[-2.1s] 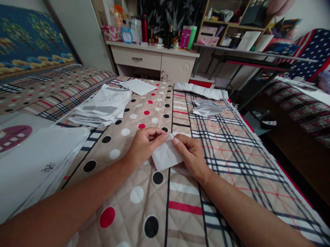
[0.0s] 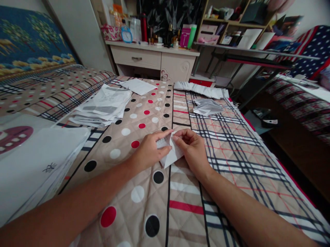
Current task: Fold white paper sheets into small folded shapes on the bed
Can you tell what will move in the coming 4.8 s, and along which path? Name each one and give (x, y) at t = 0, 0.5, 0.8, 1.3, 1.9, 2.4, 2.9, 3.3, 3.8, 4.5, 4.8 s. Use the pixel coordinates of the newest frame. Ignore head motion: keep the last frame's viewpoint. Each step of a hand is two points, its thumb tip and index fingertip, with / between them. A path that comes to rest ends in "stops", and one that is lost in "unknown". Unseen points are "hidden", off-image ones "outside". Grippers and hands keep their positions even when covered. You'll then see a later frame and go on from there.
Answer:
small folded white paper: (171, 150) (171, 148) (170, 151) (169, 152) (168, 149) (168, 148) (168, 146) (168, 145) (168, 144) (168, 144) (168, 136)
left hand: (171, 146)/(175, 130) (166, 138)/(172, 131) (166, 137)/(173, 134) (165, 138)/(173, 136) (170, 138)/(169, 130) (166, 140)/(167, 133) (168, 161)/(169, 134) (168, 166)/(170, 130) (167, 144)/(166, 140) (160, 142)/(159, 141) (164, 135)/(162, 131)
right hand: (173, 137)/(176, 137) (174, 136)/(177, 132) (171, 136)/(174, 137) (169, 138)/(174, 140) (173, 136)/(173, 140) (169, 143)/(172, 133) (166, 157)/(169, 132) (166, 158)/(169, 129) (167, 157)/(170, 135) (171, 146)/(176, 143) (171, 136)/(176, 135)

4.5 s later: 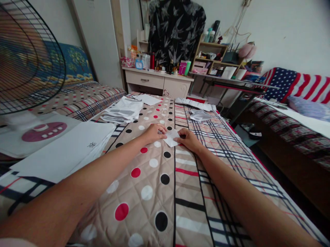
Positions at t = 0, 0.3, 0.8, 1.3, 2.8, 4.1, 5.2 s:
left hand: (166, 136)/(165, 136) (169, 132)/(167, 130) (170, 133)/(170, 129) (165, 132)/(170, 134) (166, 131)/(169, 133) (163, 132)/(169, 135) (162, 132)/(169, 136)
right hand: (174, 139)/(178, 137) (174, 132)/(178, 132) (175, 134)/(175, 133) (177, 136)/(175, 135) (177, 135)/(174, 134) (180, 135)/(172, 136) (182, 135)/(175, 138)

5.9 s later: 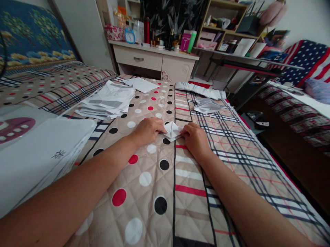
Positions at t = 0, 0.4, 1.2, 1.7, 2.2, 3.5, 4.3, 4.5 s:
left hand: (158, 130)/(167, 134) (158, 130)/(172, 135) (160, 129)/(166, 131) (160, 128)/(161, 129) (157, 128)/(160, 129) (168, 131)/(165, 132) (167, 126)/(161, 134) (173, 133)/(167, 134)
right hand: (185, 133)/(181, 136) (185, 133)/(181, 136) (178, 134)/(182, 136) (178, 134)/(182, 132) (178, 133)/(182, 132) (174, 132)/(174, 132) stops

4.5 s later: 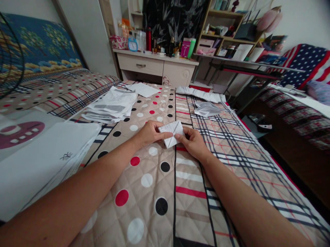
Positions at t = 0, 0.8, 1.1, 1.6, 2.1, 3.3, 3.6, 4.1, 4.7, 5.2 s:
small folded white paper: (172, 133) (170, 130) (172, 129) (175, 127) (173, 136) (170, 128) (172, 125) (177, 125) (172, 128) (169, 131)
left hand: (174, 136)/(168, 137) (174, 130)/(168, 134) (167, 118)/(167, 139) (180, 137)/(170, 143) (177, 136)/(169, 139) (171, 128)/(167, 132) (174, 136)/(171, 136) (174, 133)/(169, 135) (169, 119)/(164, 128) (171, 124)/(169, 129)
right hand: (174, 135)/(173, 135) (172, 133)/(178, 142) (176, 130)/(181, 141) (174, 131)/(176, 136) (171, 138)/(174, 142) (175, 131)/(181, 139) (177, 130)/(184, 139) (176, 129)/(176, 135) (172, 138)/(176, 140) (171, 137)/(176, 143)

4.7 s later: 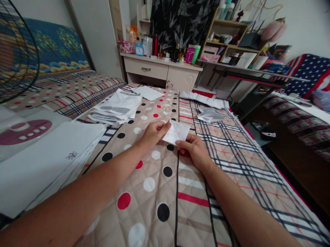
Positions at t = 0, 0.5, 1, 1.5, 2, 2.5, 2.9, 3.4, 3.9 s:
small folded white paper: (176, 132) (173, 135) (177, 135) (178, 126) (185, 136) (176, 131) (174, 145) (173, 148) (174, 150)
left hand: (173, 124)/(168, 132) (174, 129)/(172, 133) (145, 110)/(148, 122) (175, 130)/(167, 138) (182, 136)/(174, 145) (167, 117)/(172, 123) (174, 144)/(175, 140) (168, 147)/(170, 143) (171, 146)/(172, 146)
right hand: (176, 142)/(179, 144) (175, 142)/(179, 147) (181, 141)/(185, 145) (178, 136)/(186, 145) (180, 142)/(176, 127) (180, 133)/(178, 133) (176, 142)/(178, 139) (176, 149)/(177, 147) (180, 147)/(177, 146)

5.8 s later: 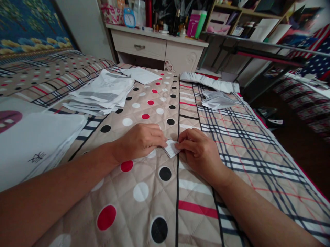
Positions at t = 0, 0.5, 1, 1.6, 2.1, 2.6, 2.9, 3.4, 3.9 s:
small folded white paper: (172, 149) (171, 148) (171, 149) (171, 149) (171, 149) (172, 149) (171, 149) (170, 146) (175, 129)
left hand: (161, 142)/(168, 149) (162, 142)/(167, 149) (161, 142)/(167, 150) (159, 142)/(164, 150) (159, 141)/(166, 151) (159, 142)/(165, 153) (157, 142)/(165, 153) (157, 143)/(165, 150) (177, 119)/(172, 121)
right hand: (182, 145)/(176, 151) (181, 145)/(177, 153) (181, 145)/(176, 151) (181, 146)/(177, 152) (181, 146)/(177, 153) (186, 147)/(178, 153) (176, 147)/(180, 147) (175, 144)/(181, 144) (182, 129)/(188, 132)

